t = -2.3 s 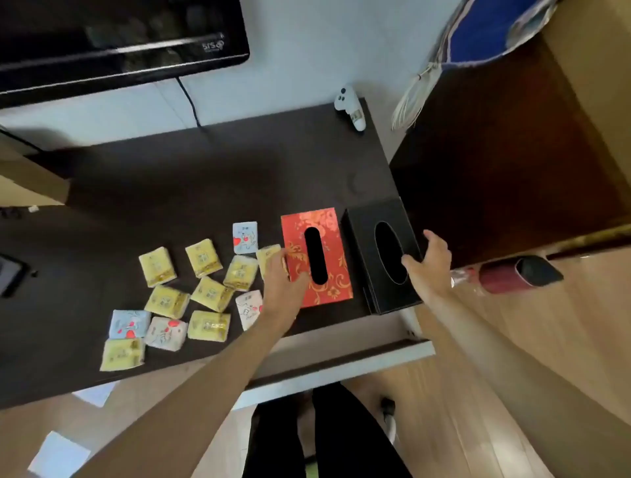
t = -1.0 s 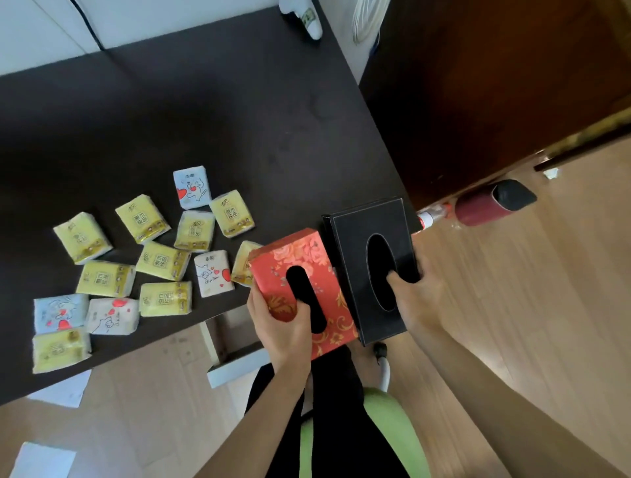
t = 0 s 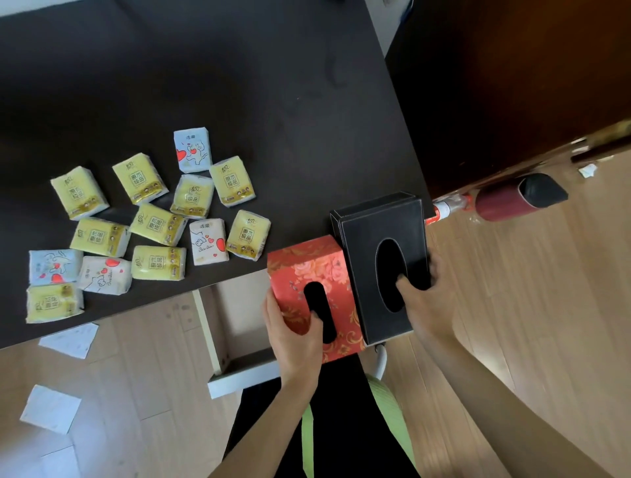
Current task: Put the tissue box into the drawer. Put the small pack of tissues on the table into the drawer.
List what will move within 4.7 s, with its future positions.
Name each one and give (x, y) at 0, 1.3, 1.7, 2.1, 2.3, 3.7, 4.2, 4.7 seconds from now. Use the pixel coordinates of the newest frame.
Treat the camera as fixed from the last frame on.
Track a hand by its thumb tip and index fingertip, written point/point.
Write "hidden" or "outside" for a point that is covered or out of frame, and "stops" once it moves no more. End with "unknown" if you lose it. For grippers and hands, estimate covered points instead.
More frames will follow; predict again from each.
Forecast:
red floral tissue box: (315, 299) (329, 330) (338, 325) (338, 325) (338, 324) (341, 332) stops
black tissue box: (386, 269) (381, 298) (383, 297) (381, 293) (381, 290) (404, 227) stops
yellow tissue pack: (159, 263) (159, 263) (159, 263) (159, 263) (159, 263) (174, 261) (137, 288) (226, 331)
yellow tissue pack: (158, 225) (158, 225) (158, 225) (158, 225) (158, 225) (158, 225) (147, 222) (258, 323)
left hand: (315, 306)/(276, 283) (320, 300)/(303, 281) (326, 295)/(312, 279) (321, 298)/(312, 278) (322, 297)/(312, 278) (181, 275)/(153, 259) (141, 314)/(104, 290) (225, 361)/(213, 327)
right hand: (397, 275)/(414, 246) (383, 284)/(391, 236) (394, 287)/(409, 244) (382, 311)/(380, 295) (389, 322)/(387, 306) (178, 228)/(174, 215) (144, 240)/(136, 202) (245, 335)/(240, 298)

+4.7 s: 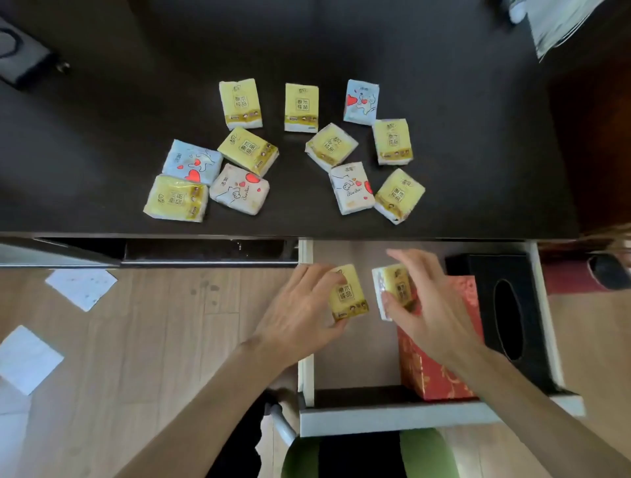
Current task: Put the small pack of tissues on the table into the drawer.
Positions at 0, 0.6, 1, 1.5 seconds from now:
yellow tissue pack: (346, 292) (341, 285) (344, 283) (351, 278)
yellow tissue pack: (393, 290) (372, 283) (370, 285) (373, 279)
left hand: (345, 322)/(341, 280) (336, 303)/(331, 287) (341, 305)/(334, 282) (350, 297)/(345, 273)
right hand: (382, 296)/(388, 253) (361, 301)/(365, 266) (369, 306)/(371, 279) (375, 291)/(380, 279)

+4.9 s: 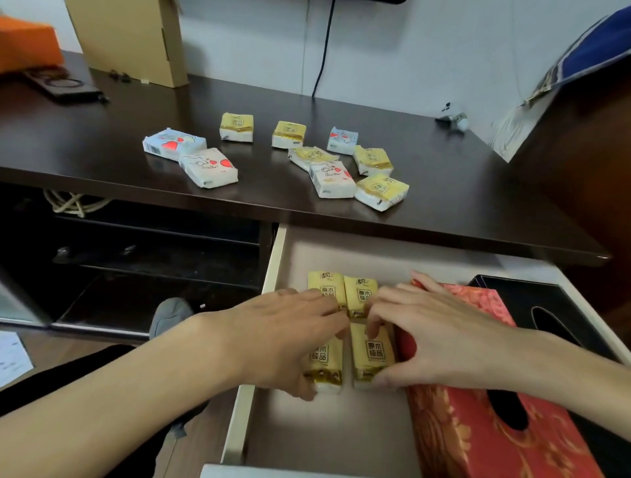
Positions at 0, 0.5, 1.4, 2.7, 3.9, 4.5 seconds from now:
yellow tissue pack: (324, 359) (323, 354) (332, 344) stops
yellow tissue pack: (373, 161) (373, 161) (373, 161) (391, 179) (343, 416) (331, 427)
yellow tissue pack: (382, 191) (382, 191) (382, 191) (449, 203) (395, 412) (391, 427)
left hand: (325, 391)/(350, 327) (329, 357)/(334, 297) (354, 320)/(345, 288) (399, 202)/(392, 185) (365, 467)/(342, 394) (348, 413)/(339, 356)
right hand: (362, 377)/(371, 338) (364, 363)/(353, 287) (355, 284)/(357, 267) (442, 222)/(449, 211) (415, 471)/(377, 396) (366, 408)/(361, 341)

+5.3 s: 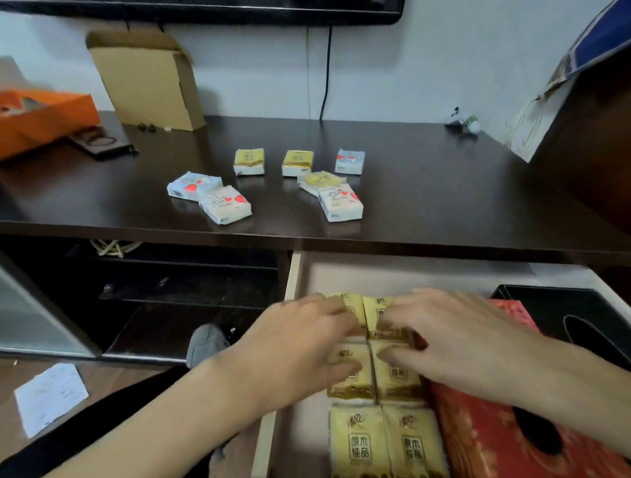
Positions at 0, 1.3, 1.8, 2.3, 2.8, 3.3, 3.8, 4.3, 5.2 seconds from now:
yellow tissue pack: (249, 161) (265, 157) (297, 174) (350, 299) (352, 308) stops
yellow tissue pack: (298, 163) (297, 153) (345, 170) (402, 294) (387, 304) stops
white cartoon tissue pack: (225, 204) (225, 204) (225, 204) (225, 204) (225, 204) (225, 204) (238, 206) (282, 229) (306, 236)
white cartoon tissue pack: (340, 202) (340, 202) (340, 202) (340, 202) (340, 202) (340, 202) (338, 202) (349, 221) (361, 224)
left hand: (369, 363)/(363, 327) (264, 175)/(264, 141) (303, 201)/(302, 149) (351, 325)/(370, 272) (348, 332)/(369, 284) (362, 308)/(367, 273) (252, 208)/(247, 183) (290, 242)/(278, 175) (312, 266)/(306, 193)
right hand: (372, 354)/(377, 330) (291, 170)/(300, 139) (333, 199)/(340, 151) (397, 329)/(384, 257) (384, 334)/(374, 282) (378, 301)/(376, 269) (332, 199)/(332, 179) (353, 239)/(345, 215) (360, 257)/(353, 194)

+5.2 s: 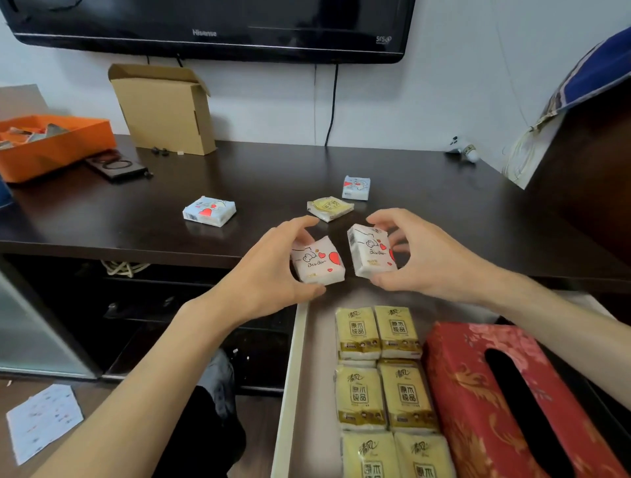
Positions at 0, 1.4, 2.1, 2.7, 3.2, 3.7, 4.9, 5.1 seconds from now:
white cartoon tissue pack: (317, 261) (369, 396) stops
white cartoon tissue pack: (371, 250) (418, 396) stops
blue cartoon tissue pack: (209, 210) (209, 210) (226, 207) (258, 223) (338, 299) hidden hidden (383, 474)
blue cartoon tissue pack: (356, 187) (356, 187) (352, 186) (373, 204) (414, 287) hidden hidden (443, 477)
left hand: (325, 290)/(319, 220) (386, 404)/(391, 341) (241, 214)/(221, 202) (268, 228)/(256, 221) (345, 325)/(344, 297) unknown
right hand: (372, 283)/(364, 222) (396, 403)/(388, 340) (350, 192)/(347, 178) (371, 215)/(363, 201) (410, 310)/(401, 269) unknown

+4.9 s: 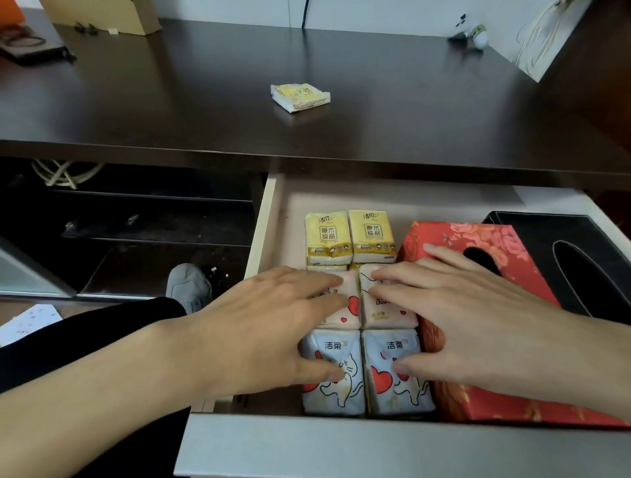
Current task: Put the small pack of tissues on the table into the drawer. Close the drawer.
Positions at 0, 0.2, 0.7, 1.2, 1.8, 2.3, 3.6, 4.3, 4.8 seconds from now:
drawer with silver edge: (429, 310) (429, 310) (429, 310) (429, 310) (429, 310) (429, 310) (468, 295) (432, 235) (423, 231)
yellow tissue pack: (300, 97) (300, 97) (300, 97) (300, 97) (296, 95) (361, 232) (352, 191) stops

